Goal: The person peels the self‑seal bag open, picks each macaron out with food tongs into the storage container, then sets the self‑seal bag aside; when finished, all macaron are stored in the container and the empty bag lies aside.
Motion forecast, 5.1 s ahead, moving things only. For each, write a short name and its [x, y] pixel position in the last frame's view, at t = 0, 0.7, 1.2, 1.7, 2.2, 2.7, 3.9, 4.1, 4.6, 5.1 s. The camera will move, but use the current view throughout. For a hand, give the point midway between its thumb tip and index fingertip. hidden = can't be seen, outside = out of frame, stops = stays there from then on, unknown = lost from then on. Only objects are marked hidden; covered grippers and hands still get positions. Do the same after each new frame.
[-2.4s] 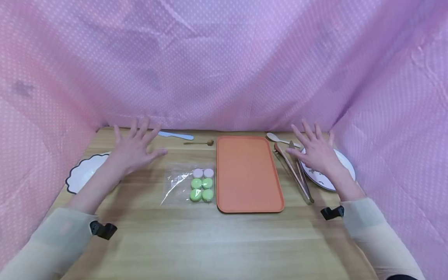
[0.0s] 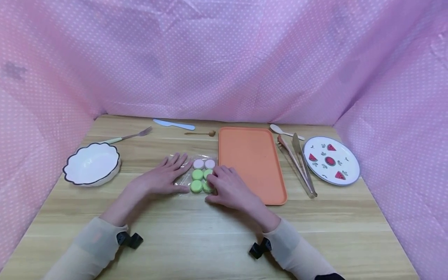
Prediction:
right hand: [207, 196] [208, 188] [211, 187] [205, 181] [211, 178] [207, 175] [208, 167] [207, 167] [212, 166] [223, 166]

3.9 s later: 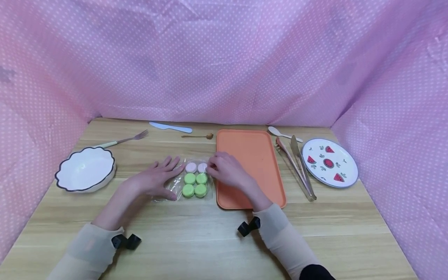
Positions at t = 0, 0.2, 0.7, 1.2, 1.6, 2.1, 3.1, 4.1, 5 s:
metal food tongs: [296, 166] [296, 166] [296, 166] [296, 166] [296, 166] [297, 167] [296, 166] [297, 164] [273, 150]
right hand: [206, 171] [205, 170] [210, 170] [222, 169] [261, 156] [298, 156] [297, 169] [299, 167] [275, 153]

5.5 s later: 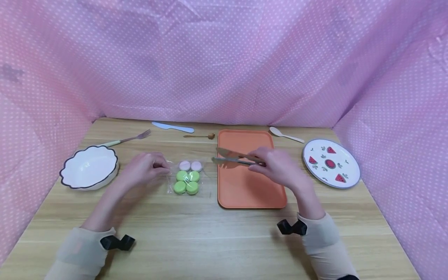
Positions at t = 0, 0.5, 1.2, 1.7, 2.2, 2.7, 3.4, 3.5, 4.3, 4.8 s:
metal food tongs: [243, 159] [234, 171] [227, 172] [224, 173] [226, 174] [226, 174] [261, 152] stops
green macaron: [194, 177] [194, 177] [194, 177] [193, 175] [196, 176] [196, 176] [233, 147] stops
right hand: [247, 164] [234, 175] [224, 179] [223, 180] [226, 180] [226, 180] [261, 156] stops

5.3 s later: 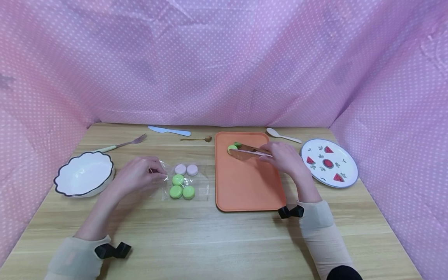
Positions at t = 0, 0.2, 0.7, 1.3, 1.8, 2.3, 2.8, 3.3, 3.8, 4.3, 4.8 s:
metal food tongs: [259, 152] [259, 153] [260, 151] [235, 171] [228, 171] [223, 171] [222, 170] [222, 171] [223, 172] [225, 172] [260, 155]
pink macaron: [192, 170] [192, 170] [192, 170] [192, 170] [192, 170] [192, 170] [192, 170] [193, 172] [194, 173] [195, 173] [232, 150]
right hand: [259, 155] [259, 155] [259, 154] [234, 175] [225, 177] [220, 175] [219, 174] [220, 176] [221, 178] [223, 177] [261, 161]

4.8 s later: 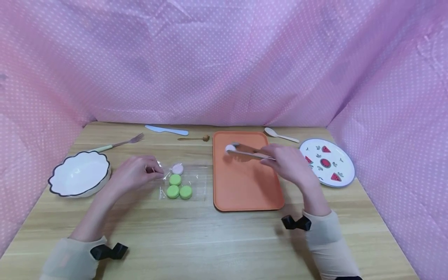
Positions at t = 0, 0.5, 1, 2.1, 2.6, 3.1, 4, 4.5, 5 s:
metal food tongs: [258, 154] [273, 152] [273, 153] [273, 153] [272, 153] [272, 153] [244, 164] [226, 174] [220, 180]
pink macaron: [230, 149] [246, 147] stops
right hand: [259, 159] [273, 155] [273, 155] [272, 156] [272, 156] [272, 157] [245, 168] [229, 179] [222, 186]

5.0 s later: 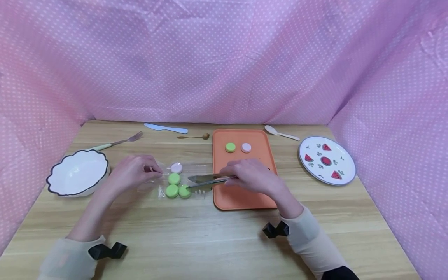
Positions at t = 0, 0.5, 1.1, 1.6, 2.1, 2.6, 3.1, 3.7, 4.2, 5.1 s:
metal food tongs: [220, 179] [214, 183] [214, 183] [218, 180] [217, 180] [235, 165] [259, 158] stops
green macaron: [184, 191] [183, 192] [184, 190] [188, 185] [188, 185] [205, 165] [232, 157] stops
right hand: [222, 185] [217, 189] [217, 188] [220, 185] [219, 185] [234, 171] [261, 164] stops

